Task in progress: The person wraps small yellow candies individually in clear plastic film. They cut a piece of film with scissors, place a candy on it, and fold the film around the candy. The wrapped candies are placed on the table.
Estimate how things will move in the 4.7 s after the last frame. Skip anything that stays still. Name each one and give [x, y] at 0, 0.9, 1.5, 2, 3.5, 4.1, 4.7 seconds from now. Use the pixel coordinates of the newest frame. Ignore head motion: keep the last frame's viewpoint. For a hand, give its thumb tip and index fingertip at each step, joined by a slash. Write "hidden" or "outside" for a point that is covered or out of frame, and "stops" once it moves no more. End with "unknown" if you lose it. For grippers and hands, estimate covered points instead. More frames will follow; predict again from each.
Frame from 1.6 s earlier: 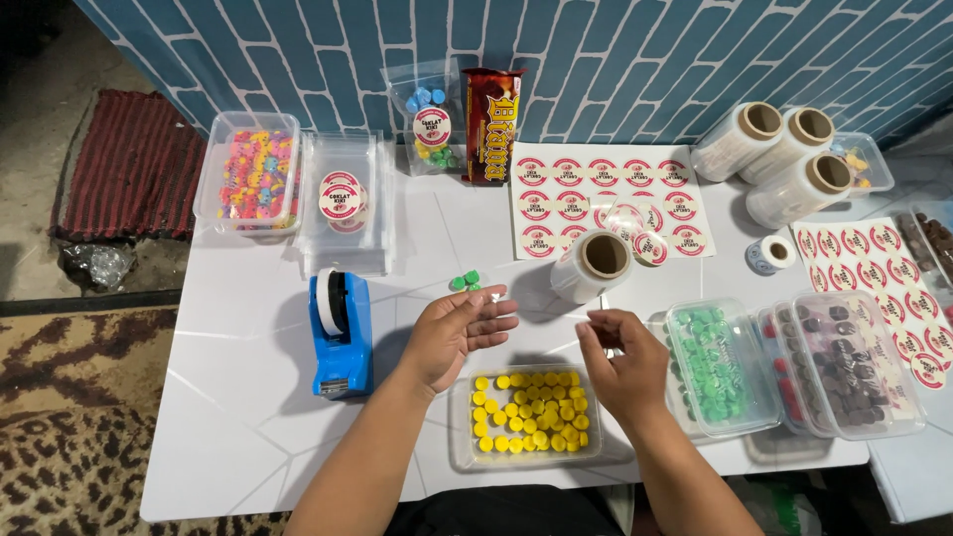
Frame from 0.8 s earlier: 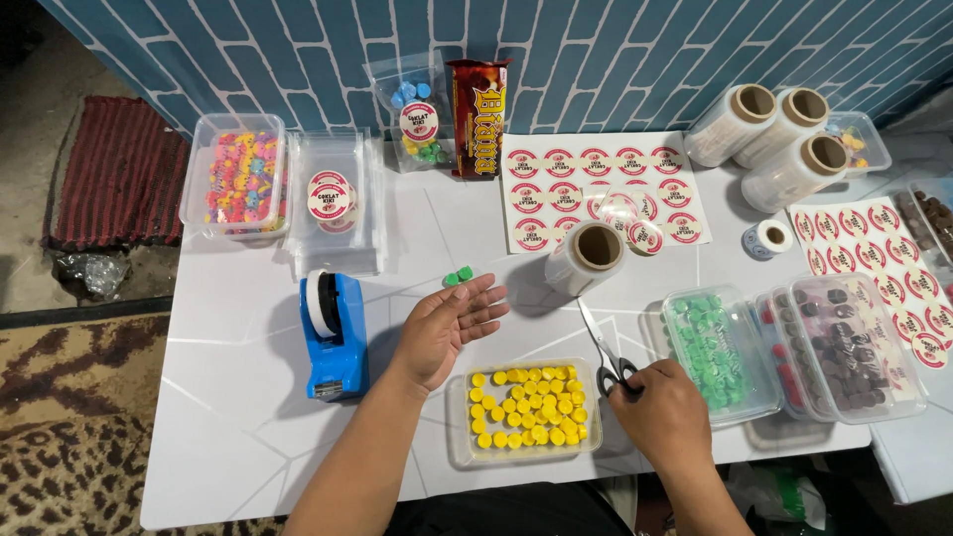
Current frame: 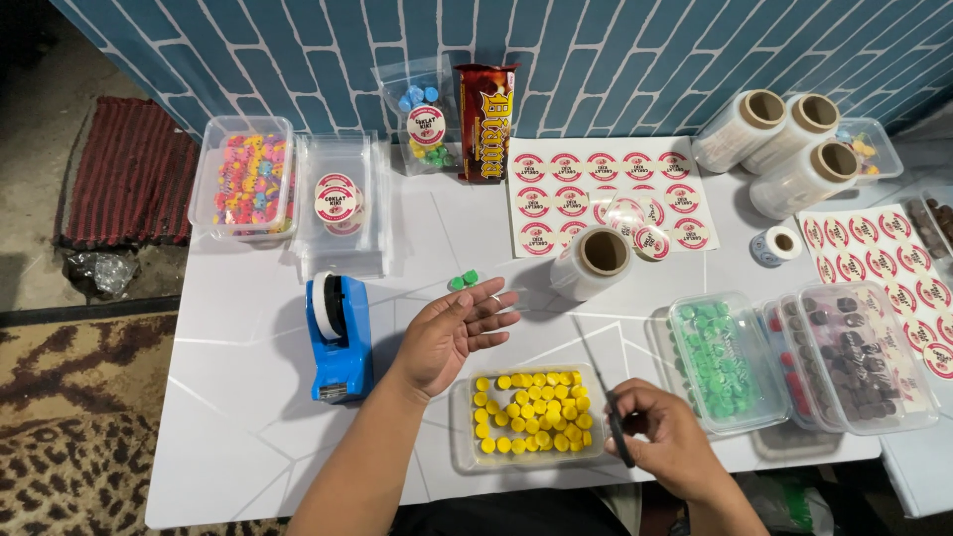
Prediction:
black-handled scissors: [606, 398] [536, 379] [533, 375] [533, 375] [623, 386] [587, 352] [587, 352]
piece of clear plastic film: [500, 301] [495, 305] [493, 305] [494, 306] [487, 307] [516, 317] [479, 311]
left hand: [472, 296]/[500, 283] [481, 307]/[512, 294] [482, 309]/[515, 301] [483, 309]/[517, 300] [463, 294]/[496, 281] [483, 310]/[520, 297] [456, 292]/[478, 288]
right hand: [604, 443]/[617, 428] [548, 417]/[542, 421] [537, 404]/[538, 414] [537, 399]/[544, 418] [626, 417]/[659, 433] [567, 310]/[574, 294] [543, 317]/[544, 308]

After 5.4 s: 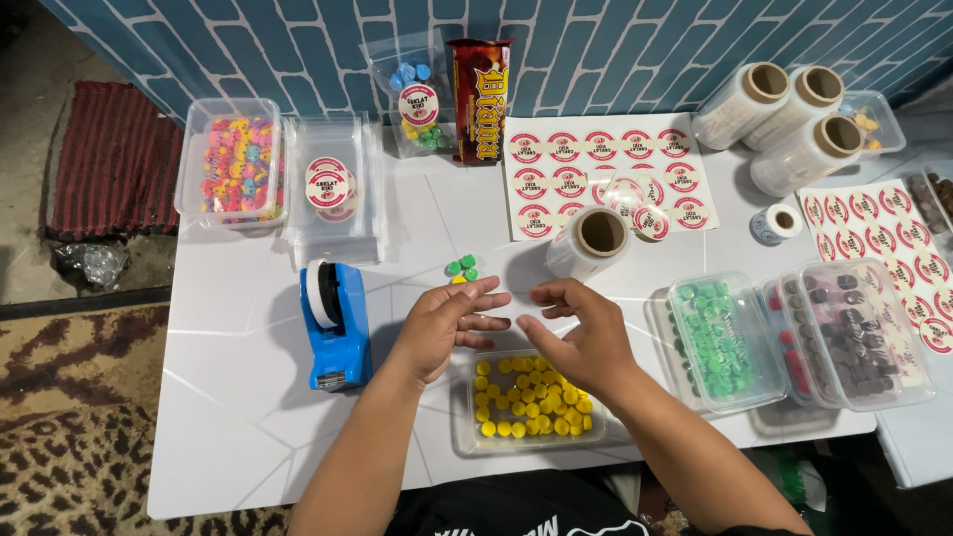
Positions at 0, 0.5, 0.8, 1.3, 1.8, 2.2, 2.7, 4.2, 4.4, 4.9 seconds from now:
piece of clear plastic film: [491, 304] [504, 298] [494, 299] [502, 300] [506, 306] [480, 299] [437, 277] [499, 313] [499, 311] [491, 310]
small round yellow candy: hidden hidden hidden hidden hidden hidden [503, 379] [501, 313] stops
left hand: [474, 290]/[497, 282] [483, 296]/[506, 284] [482, 290]/[506, 276] [472, 286]/[510, 286] [490, 292]/[499, 290] [474, 287]/[485, 287] [423, 265]/[433, 260] [502, 303]/[511, 311] [507, 315]/[508, 316] [491, 311]/[497, 311]
right hand: [523, 322]/[534, 295] [524, 291]/[530, 273] [495, 310]/[497, 305] [506, 296]/[506, 304] [518, 296]/[521, 291] [516, 385]/[514, 374] [505, 390]/[516, 377] [511, 311]/[509, 305] [513, 311]/[514, 302] [518, 304]/[528, 261]

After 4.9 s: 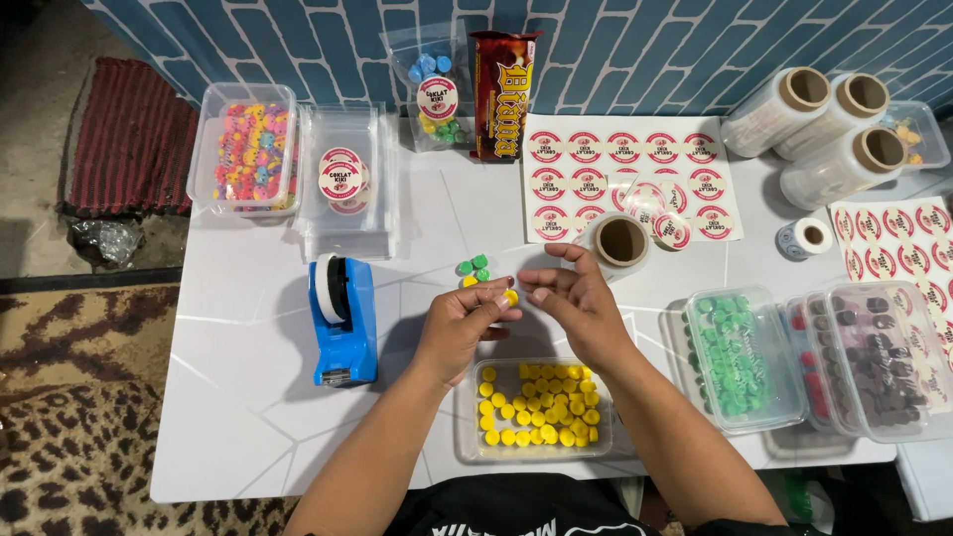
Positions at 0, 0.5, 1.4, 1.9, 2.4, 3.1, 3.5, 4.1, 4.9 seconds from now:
piece of clear plastic film: [508, 298] [513, 298] [515, 302] [523, 302] [526, 302] [531, 310] [526, 315] [515, 310] [512, 310]
small round yellow candy: [511, 298] [516, 301] [521, 303] [524, 302] [527, 302] [531, 310] [526, 318] [515, 310] [514, 309]
left hand: [508, 299]/[514, 299] [517, 310]/[515, 304] [503, 299]/[502, 297] [524, 317]/[521, 311] [527, 331]/[527, 309] [502, 322]/[515, 304] [521, 323]/[521, 308] [513, 313]/[510, 304] [512, 310]/[509, 320]
right hand: [536, 293]/[548, 250] [521, 309]/[533, 270] [523, 310]/[541, 276] [524, 308]/[542, 283] [526, 310]/[545, 278] [533, 317]/[557, 276] [529, 326]/[550, 281] [527, 320]/[543, 285] [527, 326]/[519, 327]

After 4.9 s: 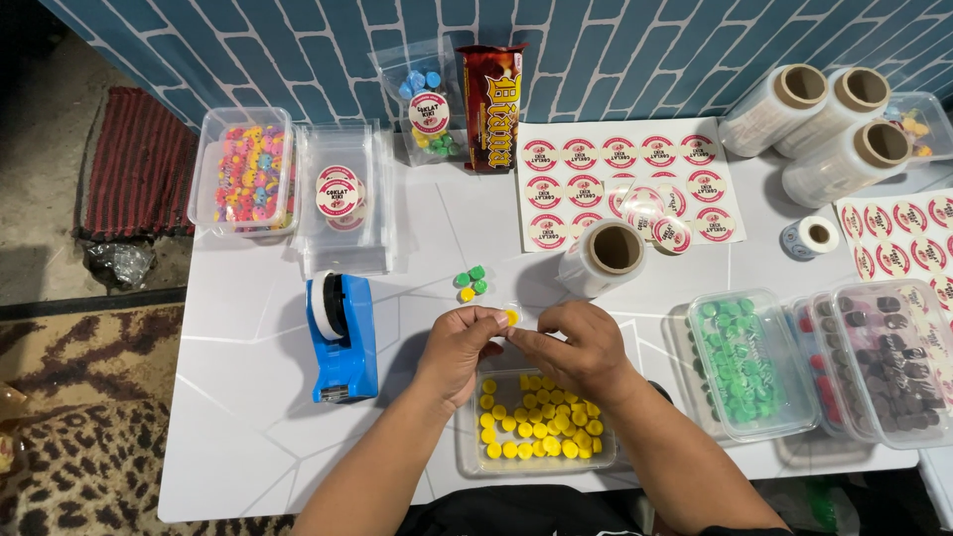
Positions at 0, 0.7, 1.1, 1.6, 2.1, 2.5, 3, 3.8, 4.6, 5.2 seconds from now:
piece of clear plastic film: [509, 319] [518, 328] [520, 333] [522, 334] [523, 330] [504, 313] stops
small round yellow candy: [511, 317] [518, 326] [520, 333] [522, 335] [523, 330] [504, 313] stops
left hand: [509, 318]/[507, 329] [519, 335]/[517, 332] [525, 334]/[519, 341] [523, 336]/[518, 347] [528, 342]/[523, 333] [501, 317]/[504, 318] [513, 326]/[512, 327] [516, 321]/[503, 326] [516, 323]/[506, 326] [508, 319]/[507, 323]
right hand: [523, 334]/[516, 336] [521, 332]/[525, 335] [521, 336]/[527, 341] [521, 344]/[537, 342] [525, 339]/[544, 324] [538, 318]/[540, 293] [527, 327]/[524, 320] [528, 321]/[521, 319] [524, 342]/[519, 321] [536, 327]/[533, 312]

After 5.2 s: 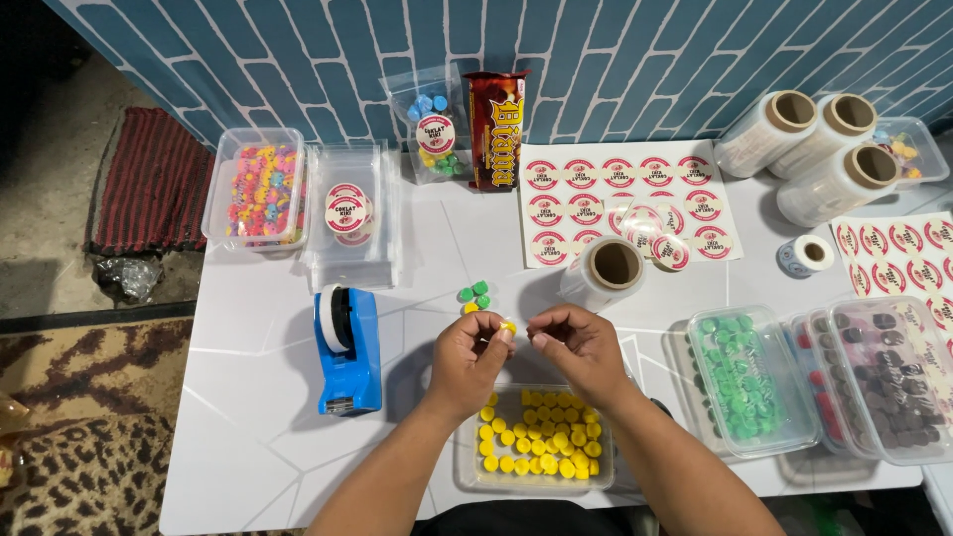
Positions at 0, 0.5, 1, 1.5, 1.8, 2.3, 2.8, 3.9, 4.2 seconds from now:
piece of clear plastic film: [509, 328] [522, 344] [518, 340] [517, 333] [510, 334] [513, 335] [522, 333] [522, 343] [530, 342]
small round yellow candy: [509, 328] [522, 344] [518, 340] [516, 338] [515, 337] [513, 335] [522, 333] [522, 344] [522, 345]
left hand: [508, 329]/[507, 334] [526, 351]/[522, 354] [523, 341]/[526, 346] [517, 329]/[516, 341] [518, 332]/[519, 340] [515, 343]/[513, 342] [522, 341]/[516, 336] [523, 346]/[531, 329] [525, 350]/[536, 336]
right hand: [535, 337]/[532, 323] [527, 341]/[524, 339] [524, 337]/[522, 338] [527, 348]/[523, 344] [531, 357]/[512, 339] [533, 338]/[530, 318] [530, 331]/[525, 327] [520, 341]/[519, 343] [519, 353]/[519, 351]

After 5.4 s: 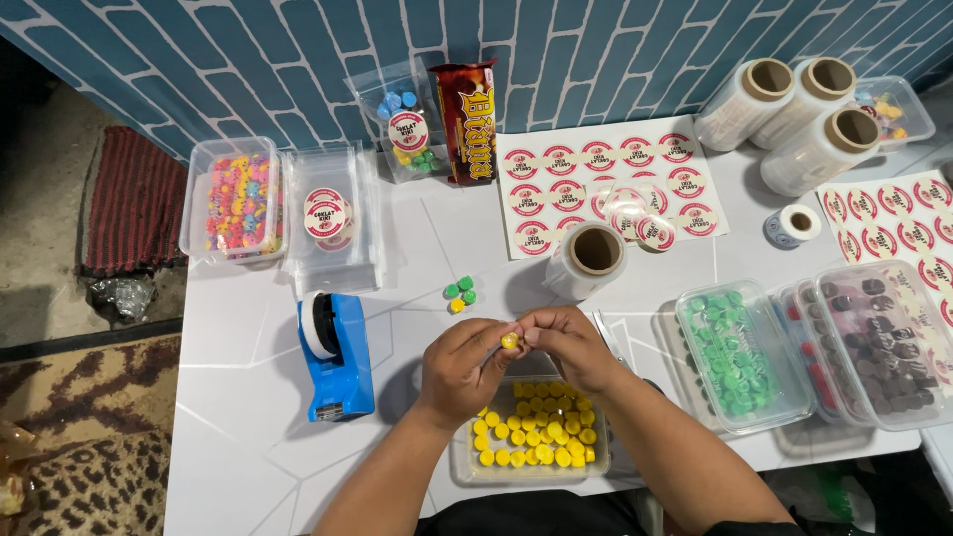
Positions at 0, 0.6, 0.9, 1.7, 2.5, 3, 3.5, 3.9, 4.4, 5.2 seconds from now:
right hand: [521, 334]/[517, 346] [507, 340]/[515, 349] [510, 326]/[509, 337] [513, 329]/[516, 332] [513, 341]/[503, 343] [504, 335]/[507, 345] [521, 314]/[502, 336] [518, 319]/[501, 333] [511, 323]/[508, 336] [505, 327]/[504, 324]

